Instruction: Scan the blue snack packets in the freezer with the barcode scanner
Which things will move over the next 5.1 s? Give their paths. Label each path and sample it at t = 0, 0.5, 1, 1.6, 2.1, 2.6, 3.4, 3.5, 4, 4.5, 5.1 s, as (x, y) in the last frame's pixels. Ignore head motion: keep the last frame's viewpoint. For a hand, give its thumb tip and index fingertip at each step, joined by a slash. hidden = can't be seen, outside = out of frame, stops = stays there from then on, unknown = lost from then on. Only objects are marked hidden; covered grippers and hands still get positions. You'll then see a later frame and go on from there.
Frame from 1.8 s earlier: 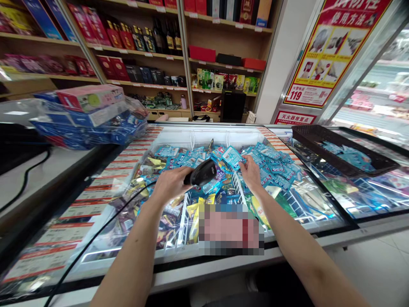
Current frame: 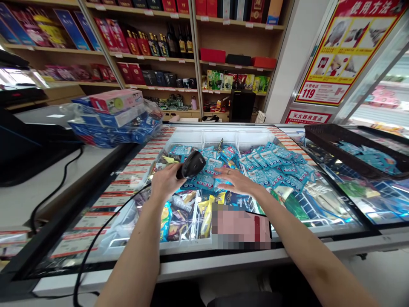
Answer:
black corded barcode scanner: (192, 165) (200, 168) (203, 170) (208, 175) (208, 176) (208, 176) (209, 175) (209, 175) (208, 175) (205, 171) (195, 163)
blue snack packet: (220, 174) (227, 171) (231, 168) (235, 161) (234, 161) (234, 162) (234, 162) (234, 162) (235, 161) (272, 153) (267, 155)
left hand: (186, 176)/(185, 167) (190, 177)/(191, 169) (193, 178)/(195, 170) (197, 183)/(201, 174) (197, 183)/(201, 174) (198, 183)/(201, 174) (199, 183)/(201, 175) (198, 183)/(201, 175) (197, 183)/(200, 173) (196, 180)/(196, 171) (190, 174)/(187, 165)
right hand: (221, 188)/(215, 179) (228, 179)/(231, 165) (232, 176)/(237, 161) (239, 169)/(240, 157) (238, 169)/(239, 158) (239, 169)/(239, 158) (239, 169)/(239, 158) (239, 169)/(239, 158) (242, 166)/(242, 155) (280, 153)/(279, 149) (263, 158)/(266, 152)

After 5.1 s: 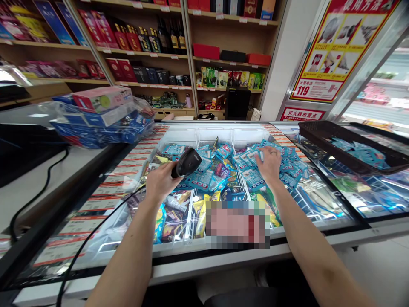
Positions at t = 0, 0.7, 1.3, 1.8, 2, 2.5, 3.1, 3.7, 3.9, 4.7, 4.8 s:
black corded barcode scanner: (187, 163) (180, 160) (187, 163) (194, 168) (197, 169) (200, 173) (201, 173) (201, 173) (201, 174) (196, 168) (193, 167)
blue snack packet: hidden (212, 179) (222, 172) (227, 166) (230, 163) (230, 162) (229, 162) (230, 162) (230, 162) (263, 153) (263, 153)
left hand: (182, 174)/(178, 165) (177, 170)/(172, 164) (182, 174)/(179, 165) (186, 177)/(186, 169) (188, 179)/(189, 170) (190, 182)/(193, 173) (190, 182)/(194, 174) (190, 183)/(194, 173) (190, 183)/(194, 173) (187, 178)/(189, 169) (186, 176)/(185, 168)
right hand: (257, 156)/(259, 150) (213, 198)/(205, 191) (227, 182)/(225, 171) (230, 174)/(232, 159) (235, 170)/(234, 156) (235, 169)/(235, 156) (235, 169)/(235, 156) (235, 169)/(235, 156) (236, 169)/(234, 155) (257, 155)/(265, 149) (256, 155)/(262, 150)

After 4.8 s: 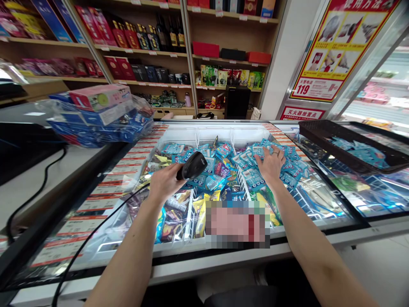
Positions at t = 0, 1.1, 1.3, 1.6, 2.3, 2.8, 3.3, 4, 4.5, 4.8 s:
black corded barcode scanner: (193, 166) (186, 161) (191, 164) (194, 167) (198, 169) (200, 171) (201, 172) (203, 173) (202, 173) (193, 174)
blue snack packet: hidden (218, 167) (218, 167) (220, 167) (223, 163) (224, 159) (225, 159) (234, 152) (260, 151) (260, 152)
left hand: (185, 176)/(185, 168) (182, 173)/(178, 165) (184, 175)/(182, 167) (186, 177)/(186, 168) (188, 179)/(190, 169) (189, 182)/(192, 172) (191, 181)/(193, 171) (192, 183)/(195, 173) (191, 183)/(194, 173) (181, 183)/(185, 172)
right hand: (257, 155)/(262, 149) (222, 177)/(217, 170) (227, 171)/(225, 164) (222, 174)/(229, 164) (229, 171)/(233, 162) (233, 166)/(236, 159) (233, 166)/(236, 160) (243, 160)/(241, 153) (262, 153)/(264, 149) (258, 156)/(262, 151)

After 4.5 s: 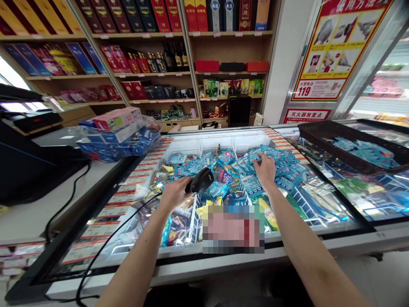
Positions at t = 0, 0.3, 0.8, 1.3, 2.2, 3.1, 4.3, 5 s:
black corded barcode scanner: (201, 181) (192, 182) (184, 179) (184, 178) (185, 176) (202, 177) stops
blue snack packet: hidden hidden hidden (213, 178) (224, 164) stops
left hand: (190, 190)/(194, 181) (182, 191)/(185, 180) (175, 189)/(176, 179) (174, 189)/(176, 179) (177, 187)/(177, 177) (193, 186)/(194, 178) stops
right hand: (256, 159)/(259, 155) (252, 163)/(256, 157) (217, 188)/(211, 177) (215, 186)/(216, 182) (229, 172)/(231, 165) (230, 170)/(230, 163) stops

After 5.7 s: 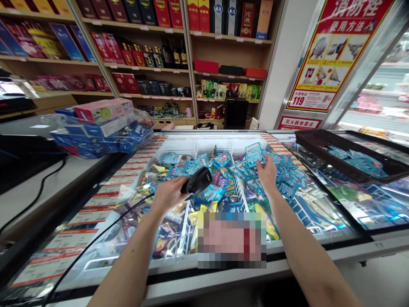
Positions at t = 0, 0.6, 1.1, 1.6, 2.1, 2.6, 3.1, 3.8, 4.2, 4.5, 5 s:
black corded barcode scanner: (198, 181) (190, 178) (187, 179) (185, 179) (184, 178) (186, 179) (189, 180) (190, 180) (190, 181) stops
blue snack packet: (254, 153) (267, 159) (263, 162) hidden hidden hidden hidden hidden hidden hidden hidden
blue snack packet: hidden hidden hidden hidden hidden (223, 179) (221, 182) (218, 184) (219, 182) (229, 171) (227, 170)
left hand: (188, 191)/(190, 181) (181, 188)/(182, 179) (176, 189)/(178, 180) (175, 190)/(175, 180) (175, 189)/(174, 180) (178, 190)/(178, 181) (179, 190)/(179, 182) (180, 191)/(181, 181) (180, 191)/(181, 182) stops
right hand: (258, 161)/(262, 155) (267, 160)/(276, 156) (263, 161)/(266, 158) (222, 178)/(216, 168) (209, 188)/(205, 180) (224, 183)/(222, 183) (224, 180)/(222, 177) (220, 184)/(222, 172) (222, 180)/(229, 172) (231, 172)/(237, 166) (233, 172)/(233, 166)

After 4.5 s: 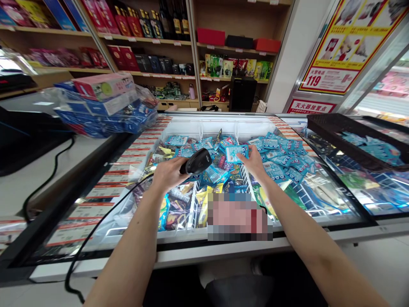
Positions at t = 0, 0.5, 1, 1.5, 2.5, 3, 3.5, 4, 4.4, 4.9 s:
black corded barcode scanner: (197, 162) (199, 163) (199, 164) (200, 164) (200, 164) (189, 157) (184, 153) (184, 153) (187, 155) (189, 156)
blue snack packet: (236, 153) (234, 153) (234, 153) (234, 153) (252, 139) (281, 145) hidden hidden hidden hidden
blue snack packet: hidden hidden hidden hidden hidden hidden hidden (216, 160) (222, 160) (225, 158)
left hand: (188, 171)/(189, 162) (189, 172)/(191, 163) (190, 172)/(191, 163) (189, 173)/(192, 164) (189, 172)/(192, 163) (182, 167)/(181, 158) (177, 165)/(174, 157) (177, 165)/(175, 156) (182, 165)/(179, 157) (183, 166)/(181, 157)
right hand: (238, 154)/(244, 148) (240, 155)/(240, 149) (240, 155)/(240, 149) (240, 155)/(240, 149) (257, 146)/(261, 136) (278, 147)/(282, 141) (226, 164)/(221, 151) (217, 170)/(214, 160) (222, 165)/(226, 155) (226, 163)/(227, 148)

